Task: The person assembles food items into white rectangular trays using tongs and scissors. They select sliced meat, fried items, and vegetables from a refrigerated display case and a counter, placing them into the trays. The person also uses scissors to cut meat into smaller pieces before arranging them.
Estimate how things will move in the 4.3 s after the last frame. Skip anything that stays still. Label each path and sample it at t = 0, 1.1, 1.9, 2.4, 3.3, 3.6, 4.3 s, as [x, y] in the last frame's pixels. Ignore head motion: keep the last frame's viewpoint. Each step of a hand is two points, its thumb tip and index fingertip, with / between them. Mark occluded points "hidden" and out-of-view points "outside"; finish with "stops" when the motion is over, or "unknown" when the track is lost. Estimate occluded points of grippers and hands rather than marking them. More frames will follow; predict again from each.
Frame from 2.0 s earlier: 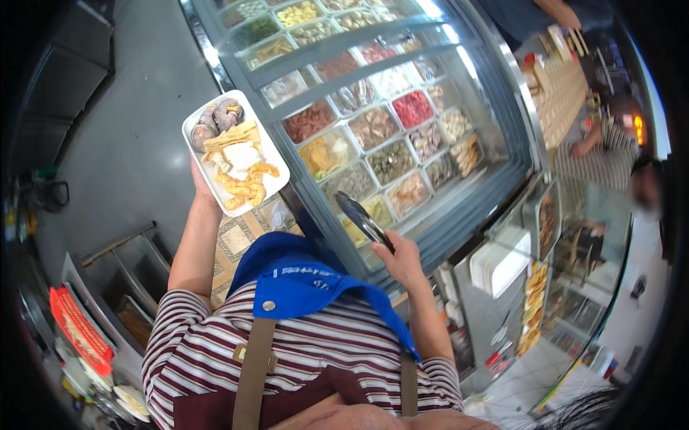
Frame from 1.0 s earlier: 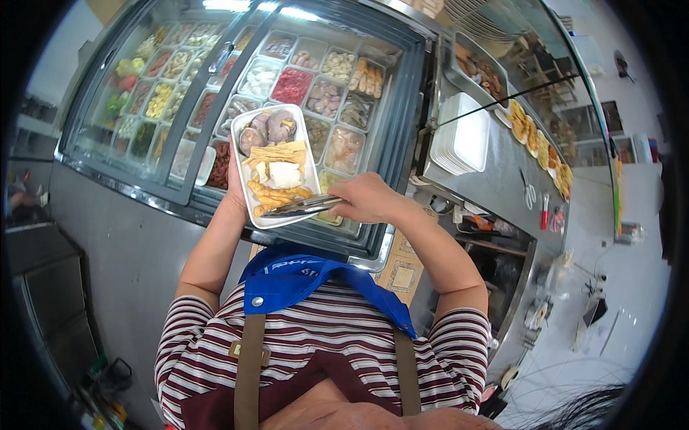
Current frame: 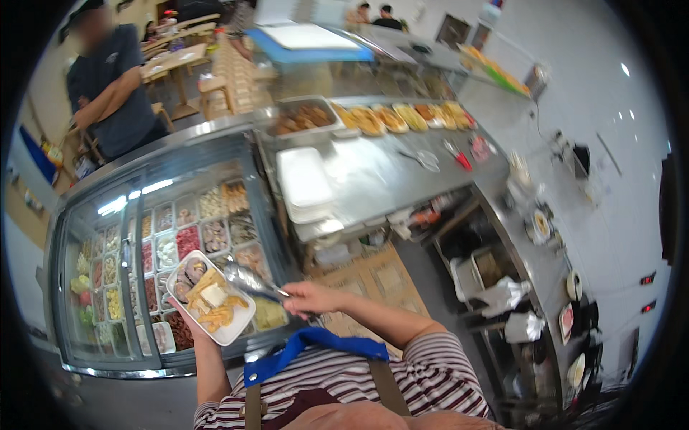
white tray of assorted food: [211, 298] [407, 185] [417, 158] [409, 164] [393, 165] stops
silver metal tongs: [258, 285] [451, 191] [451, 157] [451, 158] [437, 146] stops
red-handled tongs: [458, 155] [458, 155] [458, 155] [458, 155] [452, 152] [455, 141] [456, 115]
white rectangular tray: [304, 177] [304, 177] [304, 177] [304, 177] [304, 177] [251, 208] [362, 128]
left hand: [168, 298]/[192, 271] [386, 165]/[409, 168] [402, 142]/[409, 141] [391, 145]/[402, 146] [287, 180]/[269, 187] [242, 234]/[231, 243] [361, 147]/[345, 145]
right hand: [285, 304]/[279, 303] [442, 213]/[441, 214] [444, 172]/[440, 173] [443, 171]/[442, 174] [453, 162]/[459, 155] [455, 151]/[458, 151] [445, 117]/[444, 117]

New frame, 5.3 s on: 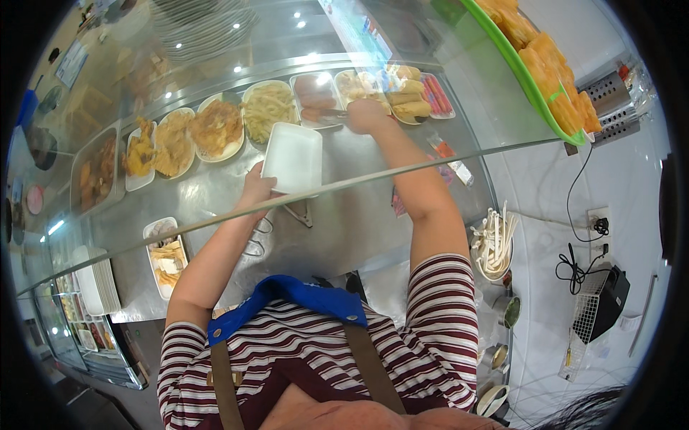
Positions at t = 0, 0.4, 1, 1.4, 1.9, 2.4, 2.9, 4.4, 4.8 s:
white tray of assorted food: [167, 256] [167, 256] [167, 256] [164, 263] [172, 273] [180, 273] [164, 260] hidden hidden
red-handled tongs: [344, 114] [339, 131] [368, 167] stops
white rectangular tray: [293, 159] [300, 151] [141, 228] [120, 258] [128, 253] [139, 251] [145, 248] hidden hidden
orange-brown sausage: [318, 113] [301, 133] [149, 193] [130, 223] [138, 223] [150, 229] [163, 234] hidden hidden
left hand: [276, 178]/[276, 162] [283, 173]/[283, 158] [153, 253]/[147, 235] [134, 271]/[134, 259] [146, 265]/[145, 254] [145, 257]/[141, 249] [150, 242]/[154, 238] [244, 358]/[243, 354] [241, 356]/[239, 352]
right hand: [355, 119]/[355, 117] [357, 135]/[359, 130] [315, 192]/[322, 191] [204, 274]/[205, 267] [214, 289]/[212, 281] [219, 294]/[217, 286] [200, 284]/[197, 276] [394, 334]/[397, 334] [395, 329]/[398, 330]

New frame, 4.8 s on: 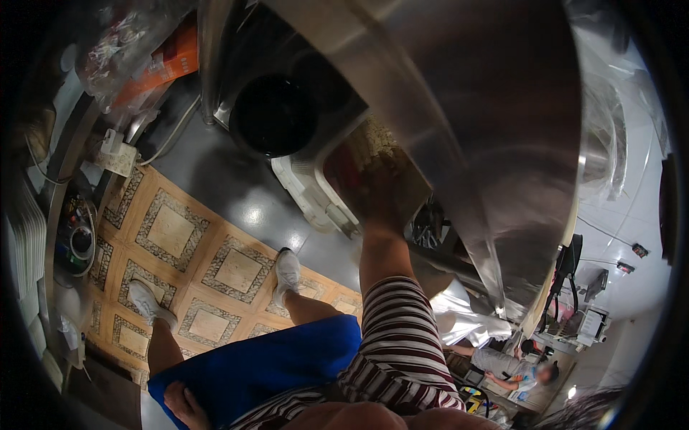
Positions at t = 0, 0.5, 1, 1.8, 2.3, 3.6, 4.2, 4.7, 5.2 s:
left hand: [183, 389]/[177, 384] [176, 377]/[173, 374] unknown
right hand: [375, 169]/[381, 169] [377, 169]/[384, 167] [139, 368]/[141, 302] unknown

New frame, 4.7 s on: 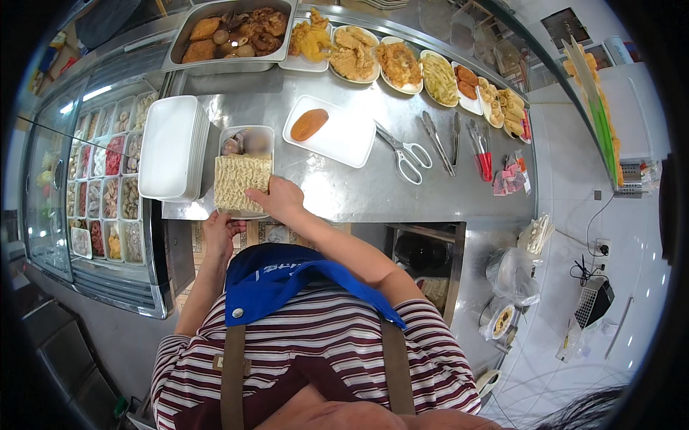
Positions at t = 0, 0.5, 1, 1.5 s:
white tray of assorted food: [243, 171] [250, 155] [251, 153] [272, 153]
orange-brown sausage: [309, 125] [309, 125] [321, 112] [332, 111]
instant noodle block: [242, 184] [246, 167] [247, 165] [261, 169]
left hand: [228, 214]/[231, 209] [232, 196]/[231, 191] [236, 196]/[227, 187] [321, 205]/[321, 202]
right hand: [248, 193]/[267, 190] [324, 150]/[340, 150] [360, 157]/[358, 164] [403, 159]/[405, 153]

